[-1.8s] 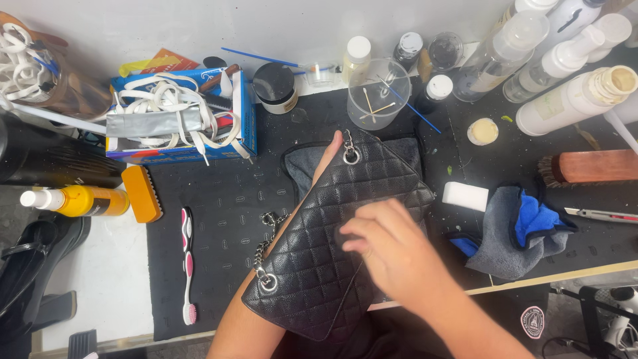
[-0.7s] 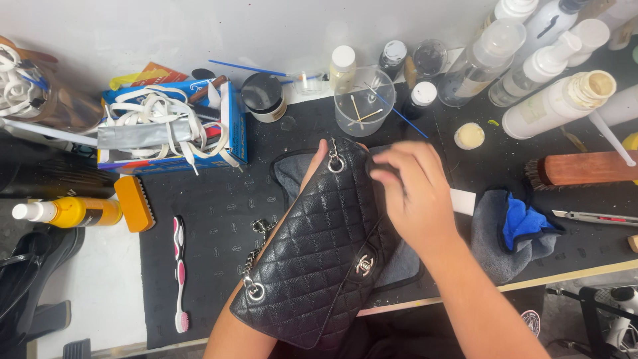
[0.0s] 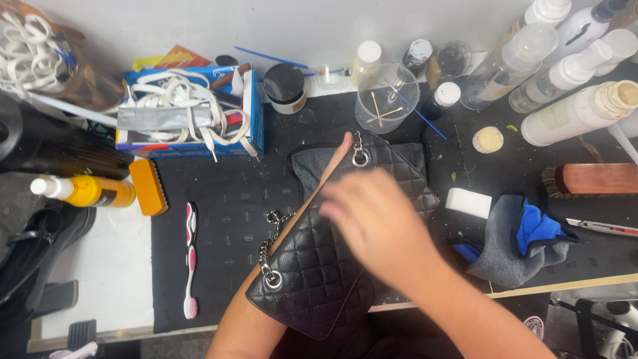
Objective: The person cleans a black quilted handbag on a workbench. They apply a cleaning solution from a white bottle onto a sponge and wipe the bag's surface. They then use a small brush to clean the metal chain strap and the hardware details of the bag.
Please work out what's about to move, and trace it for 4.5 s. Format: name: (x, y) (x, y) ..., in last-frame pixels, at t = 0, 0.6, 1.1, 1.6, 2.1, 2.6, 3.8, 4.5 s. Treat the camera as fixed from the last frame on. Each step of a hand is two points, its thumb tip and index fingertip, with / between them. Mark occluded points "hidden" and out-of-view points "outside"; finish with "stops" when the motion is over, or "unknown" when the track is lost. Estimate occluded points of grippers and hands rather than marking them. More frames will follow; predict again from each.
black quilted handbag with chain strap: (329, 241) (354, 206) (325, 258) (344, 270) (372, 259) (343, 253) (333, 248) (327, 245)
small black sponge applicator: hidden hidden (470, 279) (453, 270) (422, 264) (385, 237) (361, 192) (367, 179)
left hand: (343, 135)/(379, 147) (351, 138)/(393, 145) (248, 138)/(321, 128) (295, 150)/(366, 151) (356, 147)/(402, 147) (310, 151)/(362, 144) (310, 140)/(363, 140) (312, 140)/(364, 137)
right hand: (320, 217)/(321, 196) (284, 259)/(285, 235) (491, 264)/(467, 260) (461, 277)/(456, 258) (415, 269)/(436, 269) (385, 248)/(393, 227) (364, 196)/(364, 180) (333, 215)/(336, 194)

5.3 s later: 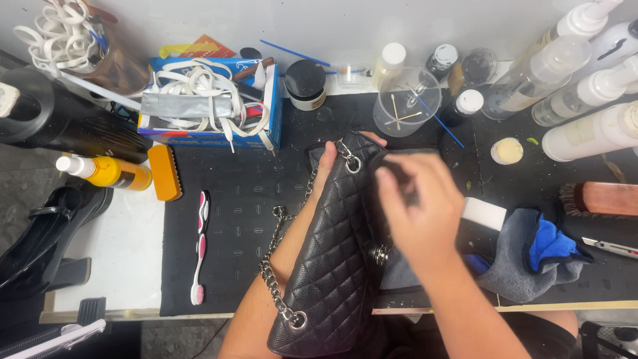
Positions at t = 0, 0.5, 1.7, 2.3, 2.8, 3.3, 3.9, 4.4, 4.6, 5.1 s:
black quilted handbag with chain strap: (336, 247) (338, 255) (340, 238) (339, 240) (338, 245) (351, 255) (330, 248) (339, 234) (345, 249) (349, 256)
small black sponge applicator: (391, 172) (350, 240) (367, 251) (426, 272) (463, 285) (464, 277) (472, 277) (477, 276) (478, 280) (487, 288)
left hand: (327, 133)/(381, 139) (330, 142)/(380, 143) (344, 129)/(393, 158) (344, 128)/(394, 156) (333, 135)/(392, 158) (301, 144)/(399, 166) (275, 144)/(349, 167) (297, 137)/(345, 131) (334, 160)/(374, 149) (385, 150)/(367, 147)
right hand: (385, 175)/(393, 161) (346, 249)/(330, 238) (385, 262)/(368, 241) (368, 279)/(354, 262) (468, 286)/(467, 272) (476, 282)/(471, 268) (488, 282)/(480, 272) (491, 280)/(484, 267) (491, 281)/(484, 268) (488, 292)/(482, 280)

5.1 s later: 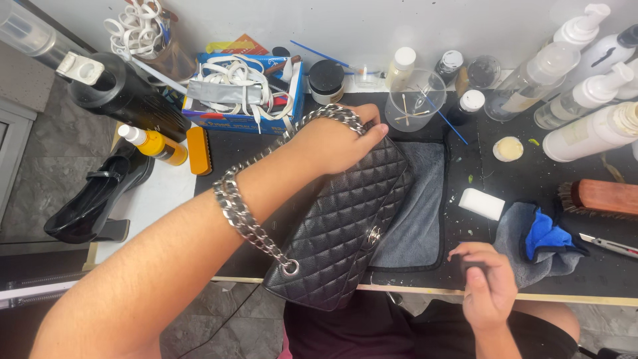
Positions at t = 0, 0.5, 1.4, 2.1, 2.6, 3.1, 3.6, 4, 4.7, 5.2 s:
black quilted handbag with chain strap: (344, 221) (369, 237) (408, 226) (404, 208) (410, 198) (409, 207) (396, 251) (398, 230) (382, 196) (376, 211)
small black sponge applicator: (473, 269) (478, 260) (492, 234) (420, 224) (521, 243) (449, 247) (452, 205) (455, 172) (452, 159) (426, 132)
left hand: (382, 127)/(368, 128) (417, 159)/(400, 158) (351, 191)/(389, 159) (396, 219)/(413, 180) (395, 200)/(377, 177) (402, 221)/(388, 184) (531, 187)/(491, 186) (482, 150)/(477, 153) (354, 178)/(369, 159) (349, 201)/(355, 183)
right hand: (473, 273)/(469, 262) outside (503, 240)/(486, 224) (419, 231)/(419, 216) (544, 234)/(521, 226) (465, 248)/(461, 239) (469, 190)/(457, 172) (476, 150)/(463, 149) (480, 152)/(460, 150) (449, 108)/(427, 118)

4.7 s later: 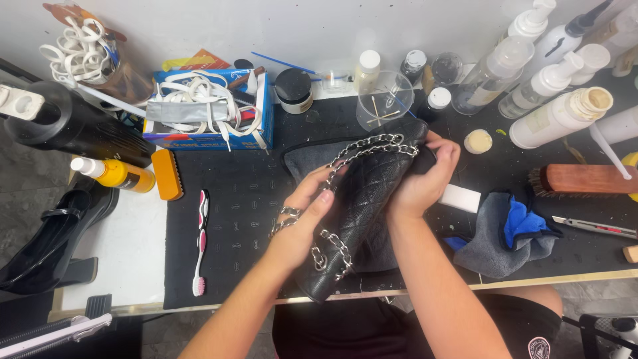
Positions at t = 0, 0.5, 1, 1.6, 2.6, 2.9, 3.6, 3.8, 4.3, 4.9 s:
black quilted handbag with chain strap: (361, 204) (357, 219) (352, 219) (348, 212) (332, 219) (339, 222) (378, 197) (379, 196) (379, 176) (380, 193)
small black sponge applicator: (424, 160) (396, 134) (398, 147) hidden hidden hidden (502, 206) (495, 210) (501, 190) (491, 251)
left hand: (331, 192)/(344, 169) (329, 214)/(333, 195) (280, 225)/(285, 212) (270, 227)/(290, 218) (352, 162)/(348, 111) (353, 165)/(354, 118) (297, 156)/(279, 150) (301, 159)/(282, 151) (302, 166)/(283, 132) (325, 167)/(295, 127)
right hand: (448, 150)/(429, 150) (415, 110)/(395, 121) (417, 126)/(400, 132) (481, 217)/(475, 210) (396, 295)/(427, 288) (367, 318)/(403, 317) (466, 191)/(492, 202) (463, 195)/(484, 204) (474, 176)/(490, 182) (460, 237)/(486, 239)

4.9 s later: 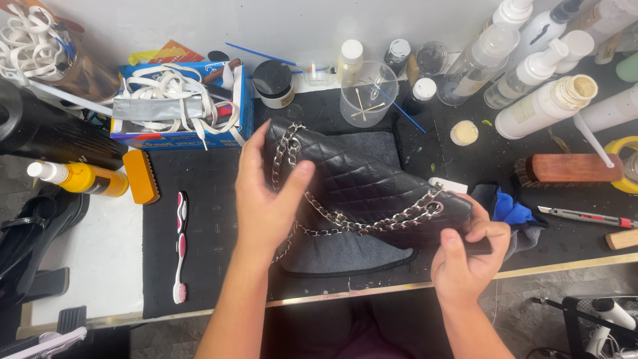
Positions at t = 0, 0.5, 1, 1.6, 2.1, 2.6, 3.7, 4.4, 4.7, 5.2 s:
black quilted handbag with chain strap: (364, 189) (356, 213) (340, 218) (326, 220) (322, 216) (315, 219) stops
small black sponge applicator: (477, 244) (390, 329) (414, 250) (463, 211) (484, 129) (475, 128) (376, 225) (483, 135) stops
left hand: (306, 164)/(274, 124) (289, 144)/(290, 126) (260, 134)/(285, 122) (282, 121)/(283, 114) (270, 120)/(279, 120) (260, 120)/(268, 128) (258, 120)/(264, 131) (262, 119)/(266, 130) stops
right hand: (446, 231)/(471, 233) (355, 328)/(398, 329) (413, 238)/(425, 242) (476, 215)/(474, 205) (483, 134)/(488, 119) (479, 133)/(484, 116) (391, 220)/(381, 209) (487, 140)/(495, 126) (485, 138)/(489, 125) (491, 136)/(495, 120)

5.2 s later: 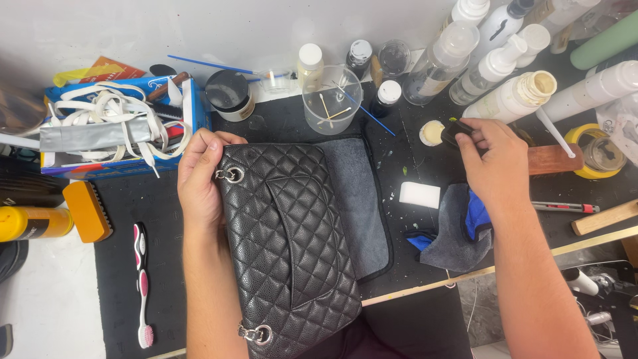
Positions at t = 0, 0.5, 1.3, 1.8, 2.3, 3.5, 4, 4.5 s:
small black sponge applicator: (456, 134) (473, 130) (457, 141) (462, 145) (461, 150) (472, 126) (449, 129) (441, 134)
right hand: (460, 138)/(463, 121) (477, 134)/(476, 120) (465, 145)/(468, 128) (466, 153)/(476, 138) (467, 155)/(469, 139) (473, 142)/(483, 123) (457, 135)/(458, 122) (445, 141)/(441, 123)

